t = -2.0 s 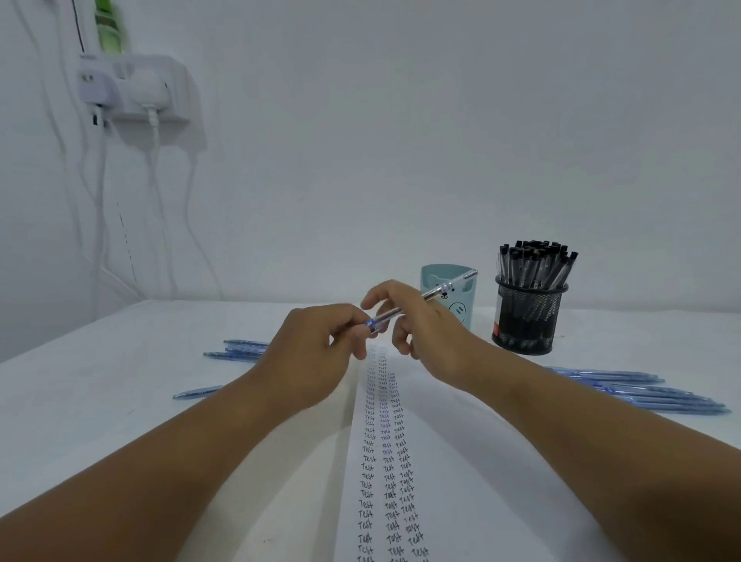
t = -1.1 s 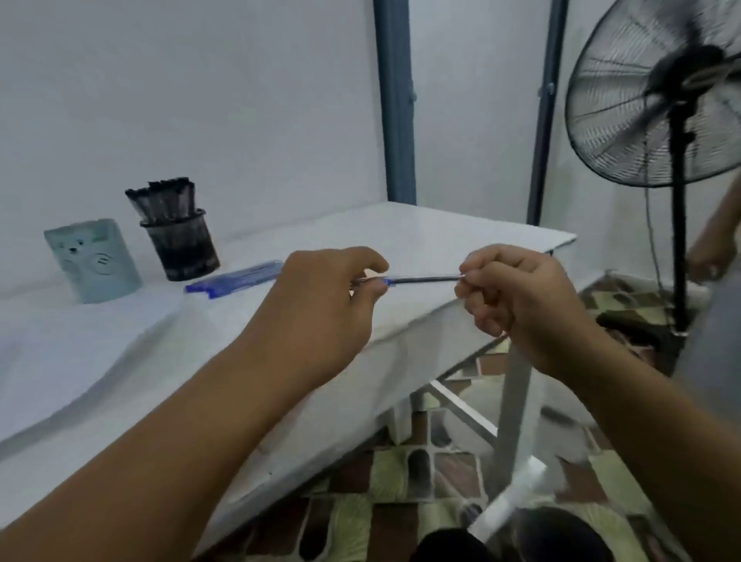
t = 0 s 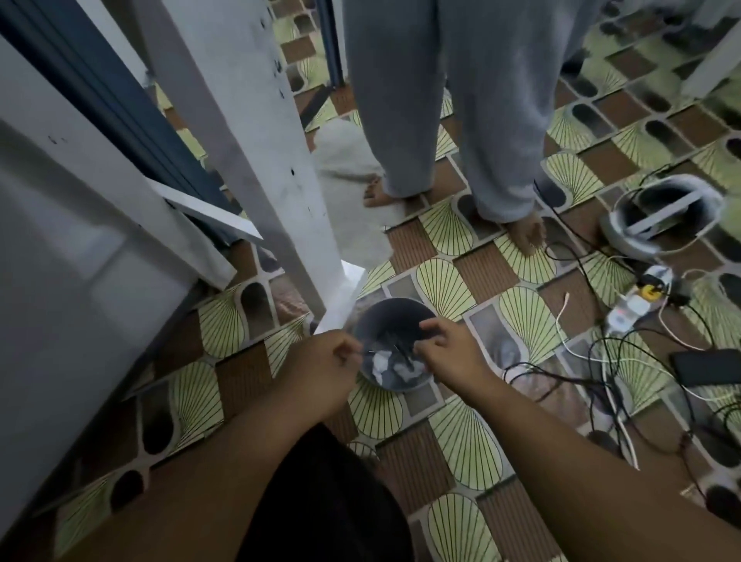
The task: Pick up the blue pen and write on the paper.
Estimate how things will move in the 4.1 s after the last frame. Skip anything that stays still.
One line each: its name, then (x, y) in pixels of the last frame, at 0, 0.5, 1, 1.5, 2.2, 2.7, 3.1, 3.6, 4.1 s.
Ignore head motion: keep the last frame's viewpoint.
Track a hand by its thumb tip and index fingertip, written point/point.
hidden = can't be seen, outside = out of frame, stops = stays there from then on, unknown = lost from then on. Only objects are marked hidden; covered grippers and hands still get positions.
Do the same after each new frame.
left hand: (357, 350)/(362, 348) (193, 342)/(215, 344) unknown
right hand: (419, 344)/(419, 327) (249, 302)/(242, 307) unknown

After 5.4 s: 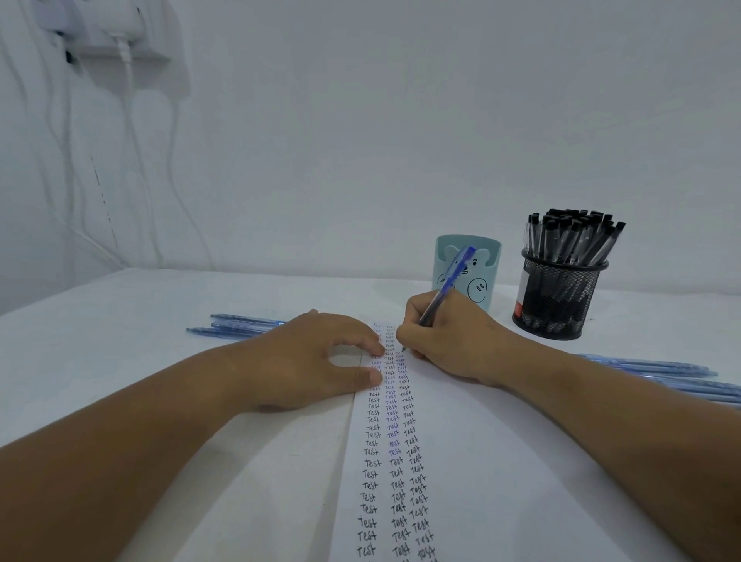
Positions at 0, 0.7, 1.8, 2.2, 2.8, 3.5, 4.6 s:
blue ballpoint pen: (441, 295) (440, 295) (432, 267) (413, 276) (638, 404) hidden hidden
left hand: (381, 373)/(389, 351) (380, 373)/(388, 350) (379, 374)/(386, 350) (388, 374)/(391, 352) (449, 417)/(437, 402) (403, 361)/(403, 363) (176, 202)/(210, 233)
right hand: (401, 333)/(411, 341) (399, 330)/(416, 342) (424, 270)/(415, 285) (419, 282)/(407, 305) (655, 416)/(651, 410) (552, 370)/(527, 382) (394, 359)/(417, 360)

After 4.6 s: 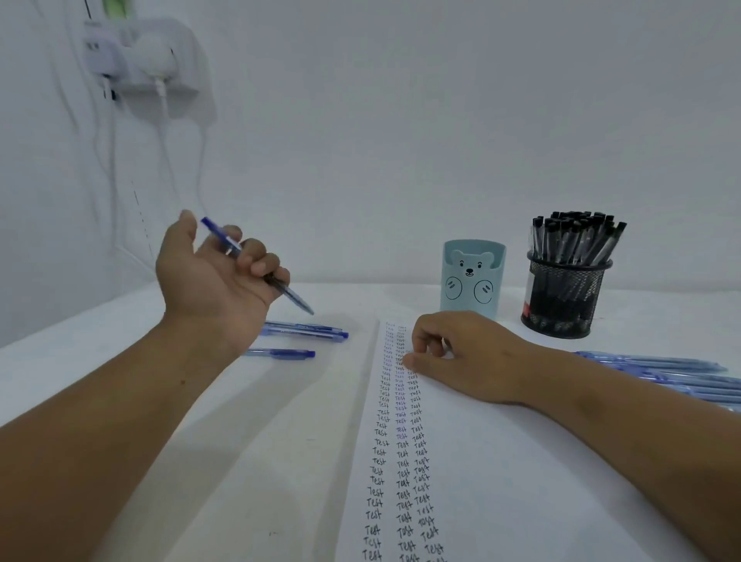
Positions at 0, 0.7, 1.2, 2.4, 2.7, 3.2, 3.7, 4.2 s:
blue ballpoint pen: (257, 265) (339, 306) (452, 290) (446, 296) (444, 297) (445, 296) (447, 294) (458, 283)
left hand: (208, 219)/(236, 244) (302, 269)/(315, 279) (396, 373)/(401, 361) (390, 380)/(397, 362) stops
right hand: (403, 356)/(425, 357) (373, 330)/(380, 330) (421, 321)/(419, 327) (417, 324)/(421, 339) (417, 324)/(423, 337) (419, 325)/(425, 338) (420, 323)/(425, 336) (431, 279)/(422, 314)

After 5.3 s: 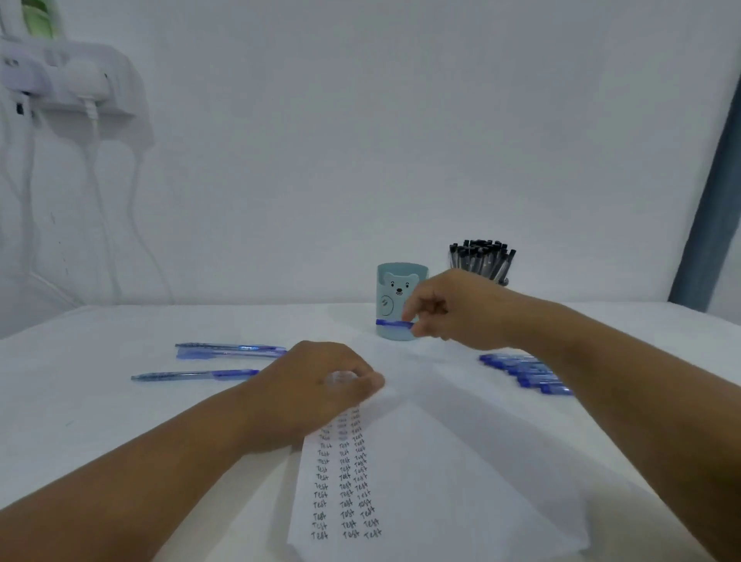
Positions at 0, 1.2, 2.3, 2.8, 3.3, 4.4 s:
blue ballpoint pen: (197, 375) hidden (229, 322) (275, 334) (397, 315) (384, 316)
left hand: (384, 376)/(380, 382) (311, 368)/(323, 360) (189, 279)/(199, 297) (234, 303)/(240, 309) (328, 350)/(327, 338) (334, 399)/(340, 377)
right hand: (412, 330)/(407, 326) (387, 373)/(383, 375) (350, 370)/(354, 373) (338, 340)/(346, 349) (365, 336)/(363, 336) (350, 344)/(360, 349)

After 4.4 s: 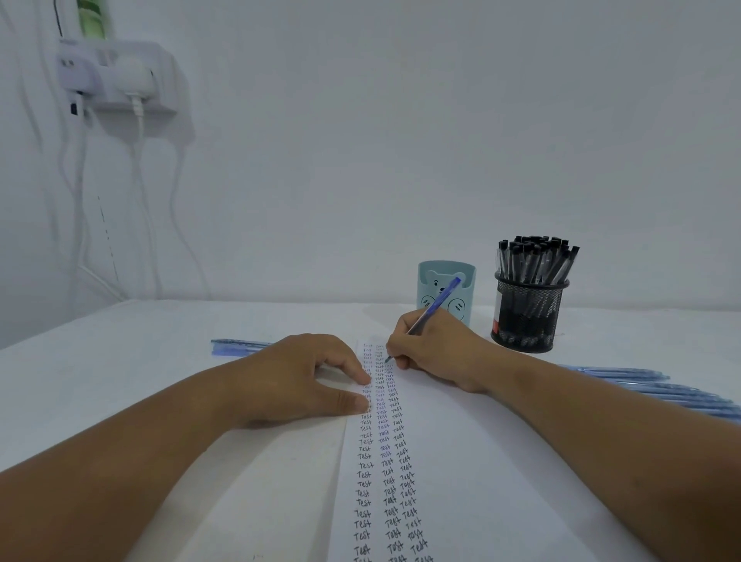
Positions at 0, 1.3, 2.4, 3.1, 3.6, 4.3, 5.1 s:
blue ballpoint pen: (426, 316) (430, 314) (437, 270) (633, 420) (656, 424) hidden hidden
blue ballpoint pen: hidden hidden hidden (208, 410) (208, 410) (208, 410) (330, 354)
left hand: (369, 405)/(375, 381) (361, 404)/(368, 385) (364, 389)/(362, 385) (441, 415)/(435, 421) (434, 417)/(431, 420) (322, 356)/(326, 342) (299, 348)/(303, 365)
right hand: (385, 346)/(396, 352) (393, 342)/(404, 351) (437, 278)/(439, 298) (646, 414)/(621, 402) (678, 428)/(664, 424) (491, 371)/(468, 379) (425, 369)/(429, 377)

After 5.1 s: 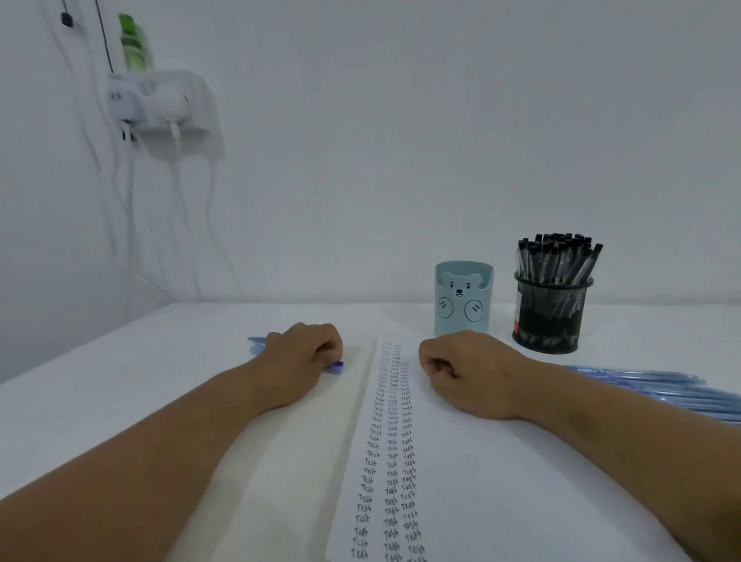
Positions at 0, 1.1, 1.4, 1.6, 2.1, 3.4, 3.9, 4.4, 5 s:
blue ballpoint pen: (329, 364) (325, 286) (404, 278) (410, 298) (399, 319) (408, 326) (406, 326) (406, 325) (417, 312)
left hand: (321, 349)/(324, 365) (309, 278)/(313, 274) (366, 292)/(377, 297) (393, 374)/(398, 362) (391, 373)/(393, 362) stops
right hand: (440, 370)/(443, 378) (371, 319)/(384, 313) (406, 322)/(410, 332) (410, 332)/(410, 336) (401, 344)/(413, 351) (404, 343)/(417, 353) (405, 343)/(421, 351) (406, 340)/(421, 350) (418, 291)/(426, 329)

